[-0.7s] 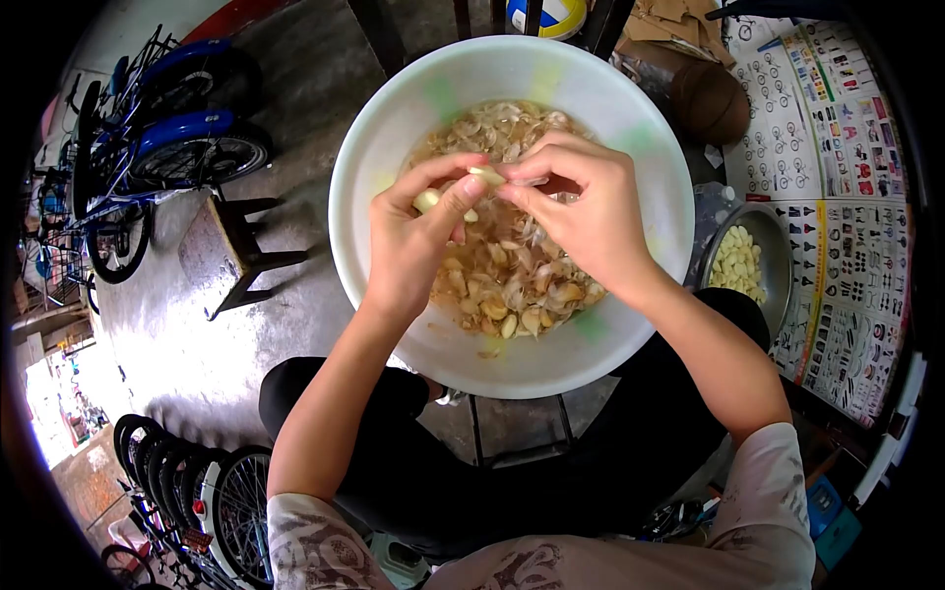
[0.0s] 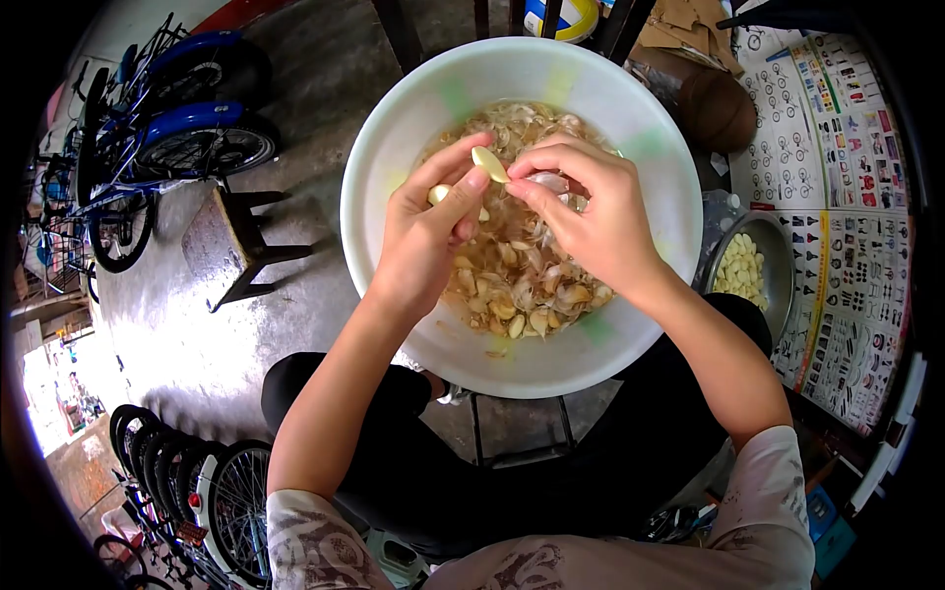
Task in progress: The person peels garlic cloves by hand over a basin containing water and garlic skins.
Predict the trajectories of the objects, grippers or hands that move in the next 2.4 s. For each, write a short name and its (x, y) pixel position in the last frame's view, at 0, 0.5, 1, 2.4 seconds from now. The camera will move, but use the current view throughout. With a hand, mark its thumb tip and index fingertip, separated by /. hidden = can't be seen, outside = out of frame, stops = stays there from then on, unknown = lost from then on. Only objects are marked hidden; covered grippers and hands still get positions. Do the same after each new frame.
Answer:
pale garlic clove: (489, 164) (480, 160) (447, 147) hidden
handful of peeled garlic cloves: (444, 196) (441, 193) (424, 215) hidden
left hand: (480, 173)/(485, 142) (469, 163)/(478, 151) (436, 144)/(454, 133) (432, 179)/(438, 174)
right hand: (516, 187)/(520, 177) (526, 184)/(533, 177) (576, 199)/(551, 178) (488, 188)/(482, 178)

